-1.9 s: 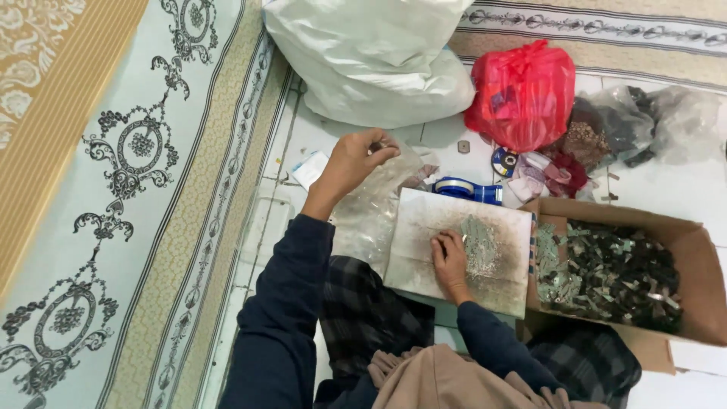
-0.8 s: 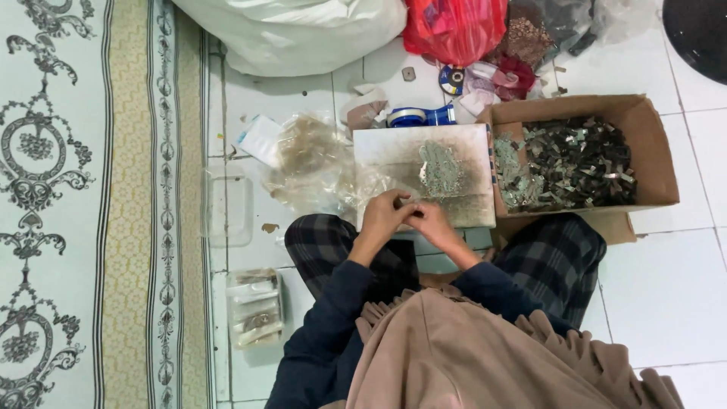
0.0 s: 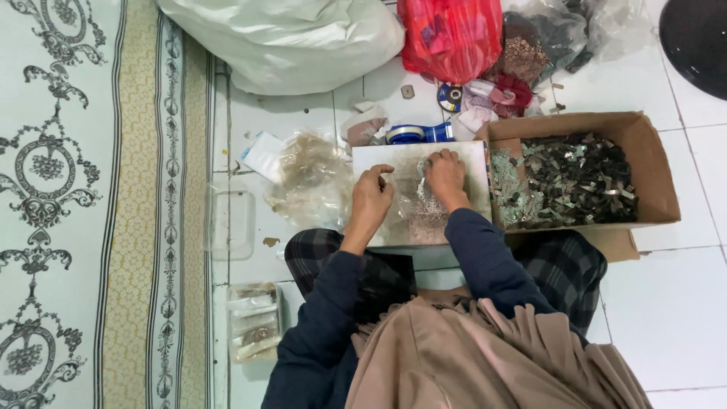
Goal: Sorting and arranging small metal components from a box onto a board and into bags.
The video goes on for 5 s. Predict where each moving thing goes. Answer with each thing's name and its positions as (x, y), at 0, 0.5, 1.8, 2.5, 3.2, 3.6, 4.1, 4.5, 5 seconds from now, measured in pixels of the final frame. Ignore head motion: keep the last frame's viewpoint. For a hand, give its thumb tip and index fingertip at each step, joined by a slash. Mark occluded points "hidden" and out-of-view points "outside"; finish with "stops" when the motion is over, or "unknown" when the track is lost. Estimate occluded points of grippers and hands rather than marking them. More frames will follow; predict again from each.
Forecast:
small clear plastic bag: (400, 195) (413, 193) (394, 196) (413, 183) (421, 192) (425, 193) (387, 202) (394, 203) (431, 185)
left hand: (386, 186)/(390, 171) (394, 178)/(401, 167) (384, 170)/(387, 164) (385, 164)/(389, 157) (406, 165)/(412, 158) (413, 164)/(417, 159) (370, 175)/(374, 167) (391, 175)/(392, 169) (416, 164)/(425, 150)
right hand: (425, 167)/(429, 161) (433, 172)/(435, 154) (425, 170)/(428, 171) (451, 156)/(449, 150) (449, 162)/(449, 164) (436, 163)/(431, 157) (419, 190)/(428, 188) (416, 193)/(422, 195) (450, 161)/(452, 160)

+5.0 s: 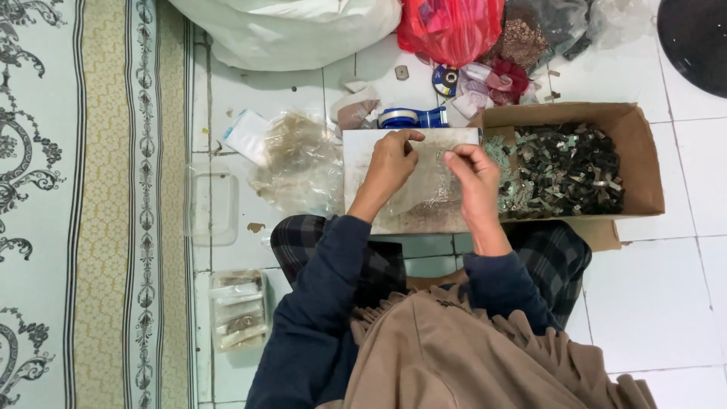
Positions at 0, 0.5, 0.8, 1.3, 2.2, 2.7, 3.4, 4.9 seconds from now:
small clear plastic bag: (425, 176) (394, 189) (399, 190) (418, 182) (411, 194) (423, 179) (415, 173) (403, 174)
left hand: (411, 154)/(420, 139) (378, 163)/(391, 166) (386, 159)/(404, 162) (407, 148)/(418, 146) (401, 168)/(410, 159) (403, 159)/(412, 148) (383, 155)/(391, 142) (380, 159)/(387, 143)
right hand: (446, 152)/(448, 151) (433, 187)/(430, 182) (437, 184)/(438, 181) (434, 157)/(437, 148) (435, 191)/(439, 185) (453, 159)/(454, 154) (450, 147)/(459, 140) (424, 151)/(426, 146)

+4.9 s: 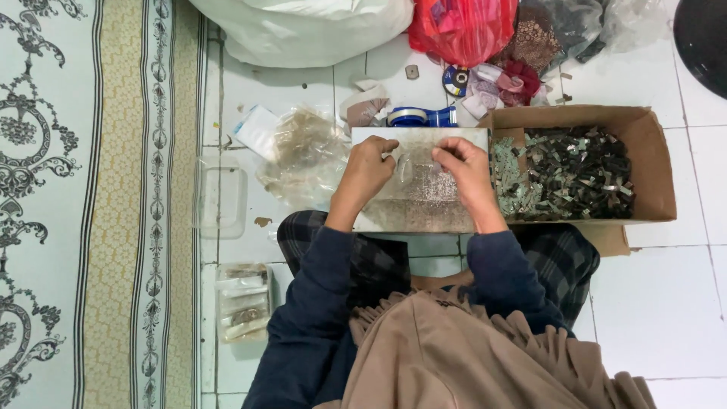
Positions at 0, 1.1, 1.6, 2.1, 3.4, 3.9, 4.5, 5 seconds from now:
small clear plastic bag: (411, 174) (390, 172) (399, 180) (427, 169) (404, 157) (404, 146) (410, 143) (401, 150)
left hand: (388, 157)/(396, 142) (357, 155)/(363, 138) (383, 167)/(392, 147) (413, 145)/(418, 129) (386, 130)/(396, 115) (384, 129)/(394, 107) (362, 138)/(363, 122) (354, 159)/(358, 146)
right hand: (432, 151)/(434, 147) (440, 136)/(441, 130) (446, 169)/(451, 163) (438, 139)/(448, 121) (403, 159)/(425, 121) (392, 174)/(421, 121) (410, 153)/(410, 149) (415, 157)/(413, 153)

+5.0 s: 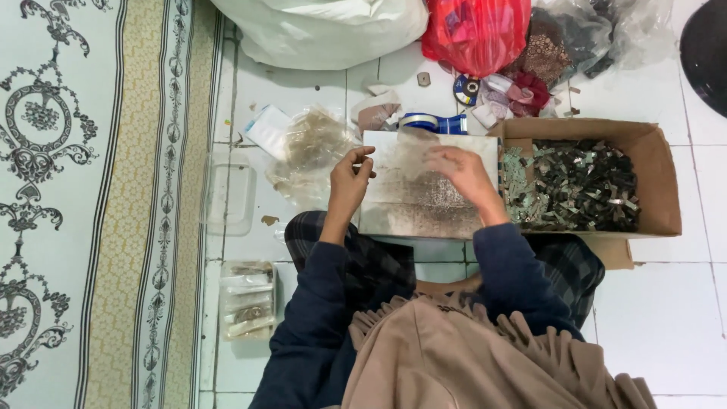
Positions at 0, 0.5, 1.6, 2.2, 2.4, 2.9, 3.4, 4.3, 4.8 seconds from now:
small clear plastic bag: (416, 155) (429, 212) (421, 209) (423, 202) (419, 202) (420, 202) (420, 201) stops
left hand: (369, 162)/(373, 149) (425, 196)/(433, 183) (401, 216)/(412, 199) (411, 227)/(419, 206) (410, 229)/(419, 212) (404, 211)/(404, 212) (408, 213)/(409, 210) (402, 207)/(405, 202) (408, 209)/(406, 203)
right hand: (430, 162)/(428, 159) (430, 224)/(424, 214) (432, 203)/(438, 199) (426, 217)/(424, 207) (419, 238)/(425, 215) (430, 217)/(435, 212) (431, 211)/(429, 211) (432, 210)/(437, 205) (437, 206)/(437, 205)

